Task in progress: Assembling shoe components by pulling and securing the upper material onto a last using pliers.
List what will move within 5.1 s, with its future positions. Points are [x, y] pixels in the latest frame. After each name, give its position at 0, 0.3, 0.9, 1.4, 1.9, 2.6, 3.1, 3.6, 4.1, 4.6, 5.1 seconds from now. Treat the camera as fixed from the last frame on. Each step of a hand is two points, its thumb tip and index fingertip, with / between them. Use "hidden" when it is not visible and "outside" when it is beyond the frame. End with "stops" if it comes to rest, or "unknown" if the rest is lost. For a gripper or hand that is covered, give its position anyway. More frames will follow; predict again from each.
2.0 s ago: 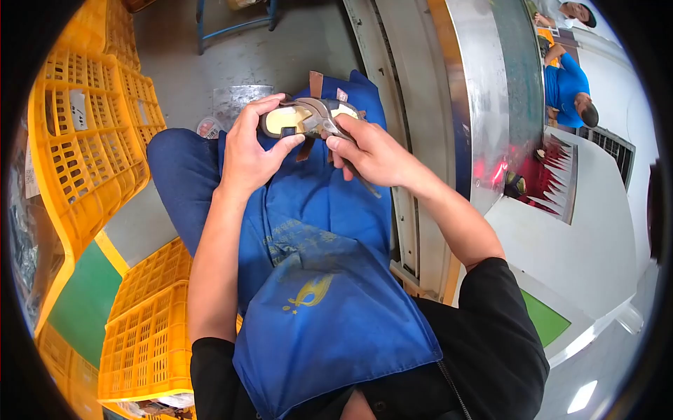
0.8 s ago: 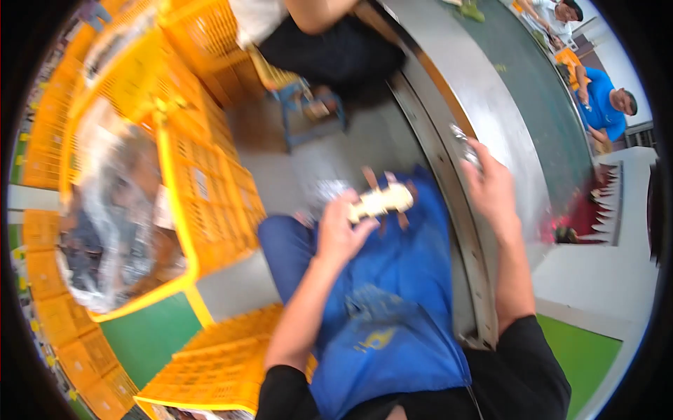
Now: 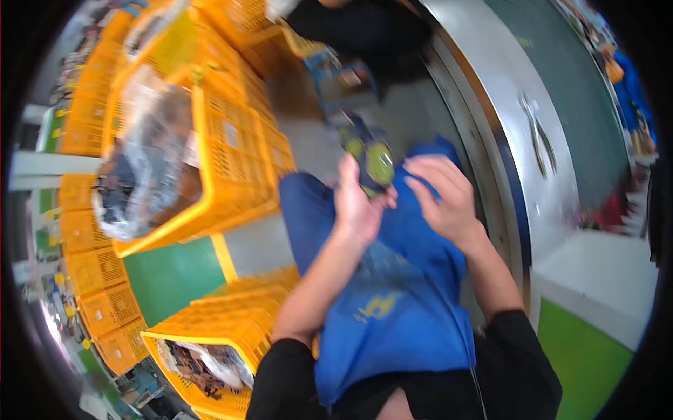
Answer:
navy sandal upper on green last: [370, 157] [379, 173] [402, 186] [408, 187] [561, 50] [579, 127] stops
navy sandal upper on green last: hidden hidden hidden [496, 57] [496, 57] [496, 57] [504, 65] [452, 109] [389, 246] [379, 233] [370, 257]
left hand: [345, 155]/[378, 158] [353, 170]/[388, 171] [376, 172]/[413, 181] [371, 176]/[400, 184] [362, 187]/[372, 189] [356, 197]/[359, 197] [357, 197]/[360, 195] [367, 193]/[370, 190] [382, 223]/[393, 193] [356, 202]/[368, 192] [339, 216]/[381, 221]
right hand: [414, 181]/[413, 170] [412, 206]/[414, 198] [428, 132]/[425, 120] [423, 142]/[422, 133] [580, 83]/[573, 81] [519, 54]/[523, 58] [518, 69]/[519, 67] [479, 108]/[479, 81] [390, 227]/[388, 206] [389, 220]/[393, 193] [414, 213]/[411, 208]

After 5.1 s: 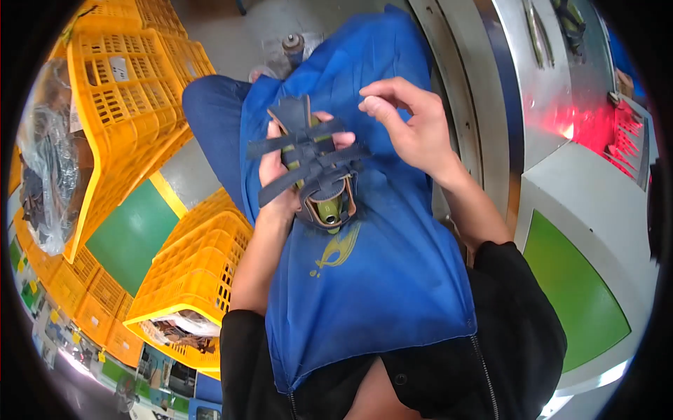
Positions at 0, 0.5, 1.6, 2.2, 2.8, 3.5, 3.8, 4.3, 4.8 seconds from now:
navy sandal upper on green last: [316, 168] [322, 179] [313, 159] [297, 105] [288, 105] [312, 68] [317, 63] [318, 68] [308, 82]
left hand: [264, 122]/[324, 116] [272, 131]/[336, 125] [280, 110]/[284, 103] [247, 88]/[248, 78] [242, 91]/[253, 83] [293, 86]/[265, 65] [326, 92]/[301, 56] [328, 74]/[302, 62] [318, 86]/[294, 78]
right hand: [371, 101]/[365, 95] [364, 190]/[362, 179] [350, 166]/[345, 153] [333, 144]/[339, 112] [321, 149]/[323, 111] [331, 86]/[323, 45] [332, 54]/[322, 30] [322, 45]/[316, 30] [311, 59]/[306, 45]

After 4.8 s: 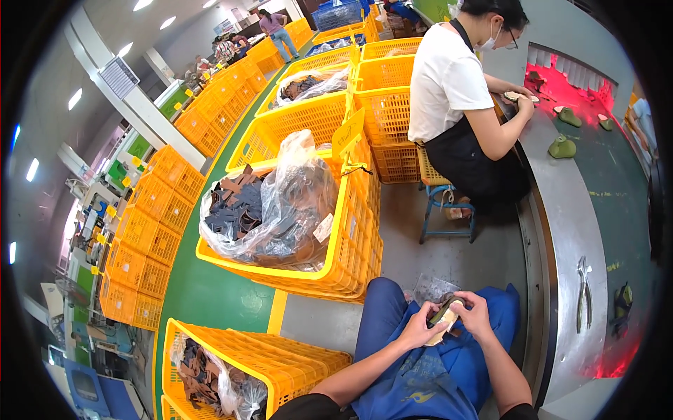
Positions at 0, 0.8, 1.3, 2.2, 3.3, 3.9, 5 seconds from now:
metal lasting pliers: [584, 292] [584, 292] [584, 292] [585, 284] [528, 292] [501, 299] [463, 310]
navy sandal upper on green last: [444, 318] [447, 310] [447, 310] [450, 308] stops
left hand: [447, 323]/[437, 311] [451, 306]/[441, 298] [451, 306]/[440, 298] [455, 303]/[451, 292] [455, 306]/[451, 293] [454, 308]/[450, 293] [452, 311]/[449, 294]
right hand: [452, 305]/[454, 294] [457, 289]/[459, 284] [460, 290]/[462, 286] [579, 297]/[589, 287] [524, 295]/[519, 300] [496, 306]/[494, 301] [471, 324]/[472, 306]

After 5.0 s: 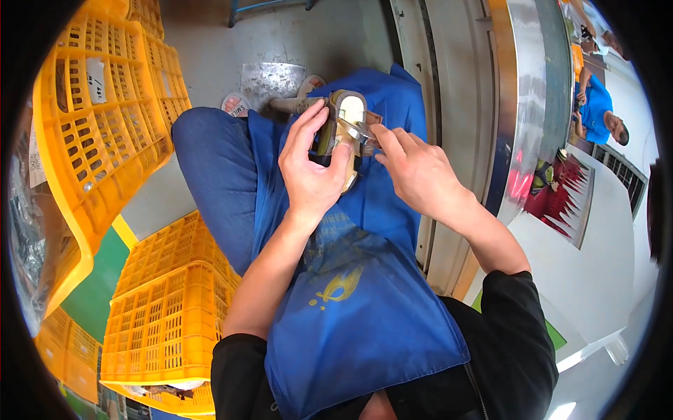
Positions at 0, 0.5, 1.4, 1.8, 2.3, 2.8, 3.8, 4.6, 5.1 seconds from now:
metal lasting pliers: [360, 132] [360, 132] [367, 129] [344, 107] [422, 123] [383, 130] [375, 121] [528, 116] [507, 114]
navy sandal upper on green last: [343, 134] [342, 134] [342, 134] [335, 137] [361, 121] [352, 114] [364, 120] [378, 117] [367, 93]
left hand: [343, 140]/[327, 110] [342, 140]/[326, 113] [339, 137]/[336, 112] [344, 134]/[312, 118] [357, 130]/[317, 79] [343, 107]/[328, 85] [348, 133]/[351, 91] [357, 139]/[353, 98] [362, 110]/[333, 64]
right hand: [385, 157]/[379, 129] [382, 157]/[379, 134] [388, 158]/[399, 149] [370, 143]/[352, 97] [415, 124]/[409, 127] [383, 141]/[368, 139] [395, 148]/[400, 139] [512, 131]/[526, 114] [508, 131]/[519, 121]

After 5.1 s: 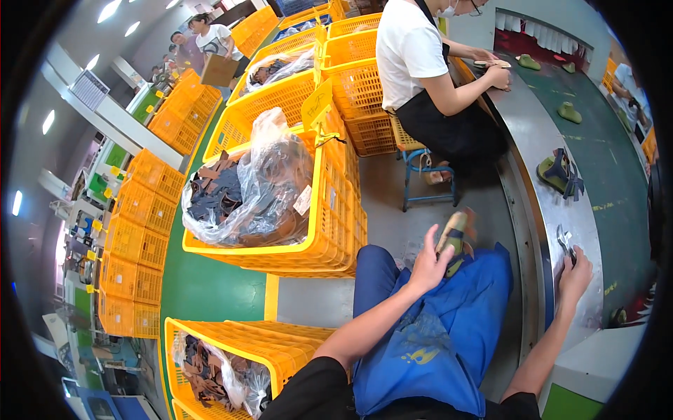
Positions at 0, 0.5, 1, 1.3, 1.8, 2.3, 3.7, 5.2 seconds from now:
metal lasting pliers: [567, 247] [568, 247] [571, 247] [571, 246] [572, 245] [569, 263] stops
navy sandal upper on green last: [454, 241] [443, 248] [442, 245] [443, 242] [437, 240] [436, 241] [441, 256] [612, 229]
left hand: [450, 249]/[440, 227] [426, 242]/[448, 246] [417, 239]/[451, 250] [421, 239]/[448, 243] [415, 238]/[434, 231] [411, 239]/[427, 230] [419, 243]/[449, 250] [422, 268]/[426, 269]
right hand: [570, 261]/[578, 248] [571, 259]/[577, 248] [572, 258]/[579, 249] [573, 256]/[579, 247] [574, 250]/[582, 243] [529, 241]/[532, 231] [453, 287]/[455, 282] [624, 222]/[633, 222]

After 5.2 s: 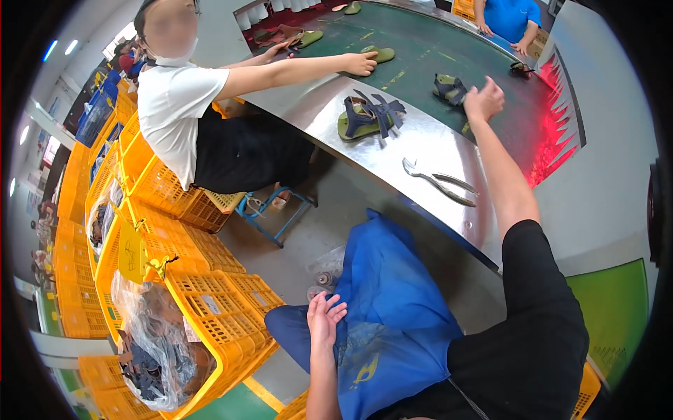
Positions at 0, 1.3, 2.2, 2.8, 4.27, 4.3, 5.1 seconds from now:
navy sandal upper on green last: [368, 118] [374, 334] [381, 337] [378, 334] [362, 282] [358, 281] [330, 292]
left hand: [321, 296]/[326, 291] [332, 312]/[347, 294] [340, 318]/[358, 308] [339, 315]/[345, 311] [362, 300]/[337, 287] [358, 297]/[335, 287] [331, 292]/[317, 289]
right hand: [474, 87]/[484, 78] [357, 310]/[350, 294] [391, 349]/[381, 335] [387, 339]/[377, 336] [353, 279]/[346, 267] [349, 277]/[342, 266] [320, 271]/[318, 266]

